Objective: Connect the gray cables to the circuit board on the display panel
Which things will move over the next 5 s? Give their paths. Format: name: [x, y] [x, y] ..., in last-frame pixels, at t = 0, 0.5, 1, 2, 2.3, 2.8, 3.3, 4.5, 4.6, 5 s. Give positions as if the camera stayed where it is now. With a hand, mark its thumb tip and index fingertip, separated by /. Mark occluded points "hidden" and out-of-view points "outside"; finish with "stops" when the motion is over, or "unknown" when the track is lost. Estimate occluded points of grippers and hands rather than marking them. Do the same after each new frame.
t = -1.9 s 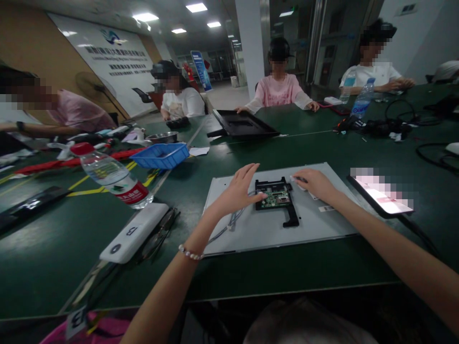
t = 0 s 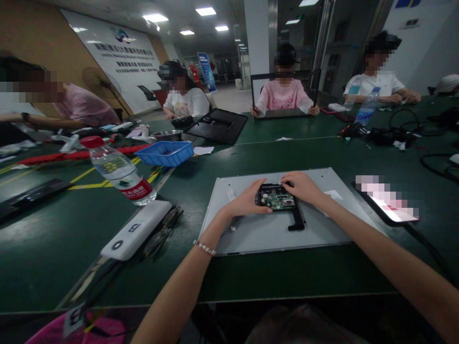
small white tape strip: [289, 183] [291, 181] [307, 190] [300, 199] stops
left hand: [271, 213]/[268, 179] [271, 212]/[269, 179] [271, 212]/[269, 179] [287, 214]/[294, 194] [291, 212]/[297, 199] [289, 213]/[302, 202] [289, 213]/[301, 203] [239, 183]/[240, 176] [235, 185]/[238, 181] [235, 192]/[241, 190]
right hand: [284, 184]/[280, 184] [285, 180]/[279, 181] [311, 181]/[302, 180] [301, 196]/[298, 197] [304, 195]/[301, 195] [302, 200]/[298, 199] [307, 184]/[304, 180] stops

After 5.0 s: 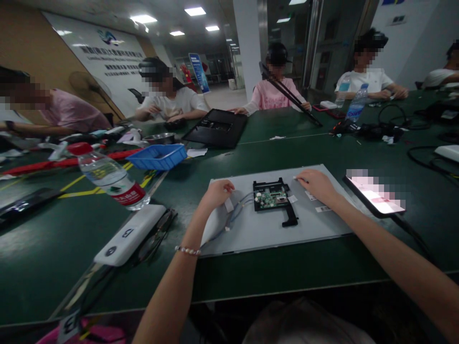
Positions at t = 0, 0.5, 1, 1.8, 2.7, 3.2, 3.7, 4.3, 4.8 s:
small white tape strip: [293, 199] [293, 199] [293, 199] hidden [293, 199] [304, 194] [274, 180] [281, 173] [294, 180]
left hand: [229, 193]/[235, 191] [228, 191]/[234, 186] [229, 189]/[237, 183] [267, 209]/[270, 197] stops
right hand: [300, 179]/[295, 180] [300, 179]/[295, 180] [299, 179]/[295, 180] [264, 183]/[263, 185] [293, 199]/[288, 194] [306, 191]/[304, 191] [272, 183]/[267, 179] [281, 171]/[278, 173] [299, 182]/[294, 179]

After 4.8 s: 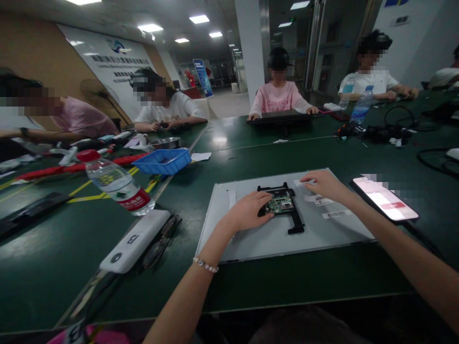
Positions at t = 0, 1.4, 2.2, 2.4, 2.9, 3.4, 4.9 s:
small white tape strip: [299, 183] [301, 184] hidden hidden hidden [292, 185] [298, 203]
left hand: [273, 215]/[276, 199] [274, 216]/[276, 199] [273, 217]/[276, 202] [273, 217]/[275, 203] [273, 217]/[275, 203] [273, 217]/[276, 200] [290, 201]/[298, 202]
right hand: [305, 186]/[299, 183] [300, 187]/[298, 185] [269, 184]/[272, 188] [267, 186]/[269, 189] [266, 185]/[265, 187] [289, 186]/[282, 185] [301, 203]/[299, 202]

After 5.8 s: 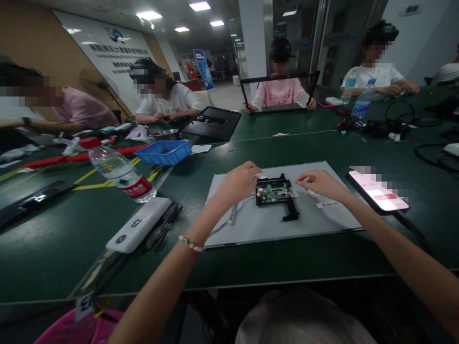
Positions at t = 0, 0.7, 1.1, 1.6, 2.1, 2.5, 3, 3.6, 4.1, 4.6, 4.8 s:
right hand: [299, 183]/[296, 185] [286, 192]/[276, 185] [190, 313]/[195, 272] [244, 270]/[200, 286] [233, 309]/[223, 275] [252, 259]/[224, 262] [280, 253]/[250, 278] [274, 266]/[252, 258] [275, 277]/[265, 275] [273, 286]/[259, 272] [245, 307]/[243, 277]

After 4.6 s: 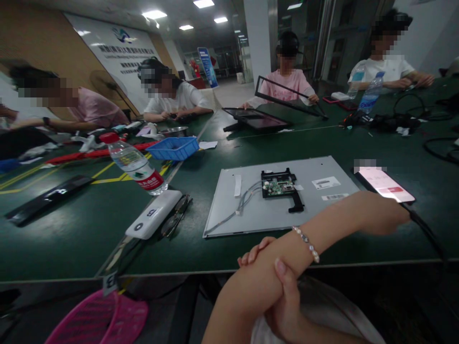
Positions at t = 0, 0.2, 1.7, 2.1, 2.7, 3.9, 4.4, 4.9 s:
left hand: [395, 224]/[394, 229] [378, 236]/[377, 245] outside [413, 323]/[400, 325] [337, 222]/[332, 224] [267, 170]/[268, 171] [272, 165]/[272, 167] [280, 170]/[279, 173]
right hand: [279, 263]/[267, 252] [255, 279]/[252, 257] unknown

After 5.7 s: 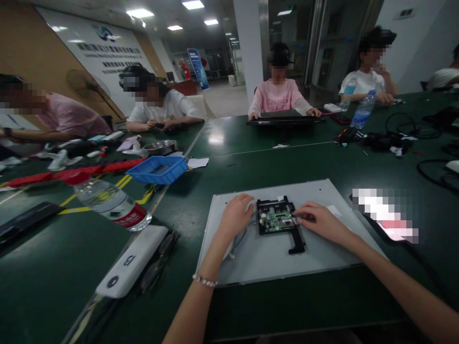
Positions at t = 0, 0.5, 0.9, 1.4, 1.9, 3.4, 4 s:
small white tape strip: [296, 220] [299, 221] [309, 214] hidden hidden [313, 215] [307, 217]
left hand: [252, 205]/[256, 200] [257, 208]/[259, 200] [267, 214]/[267, 200] [268, 216]/[268, 203] stops
right hand: [301, 221]/[295, 217] [305, 221]/[301, 220] [314, 210]/[310, 207] [283, 203]/[280, 202] [280, 197]/[277, 197] [312, 219]/[307, 213] [310, 217]/[306, 216]

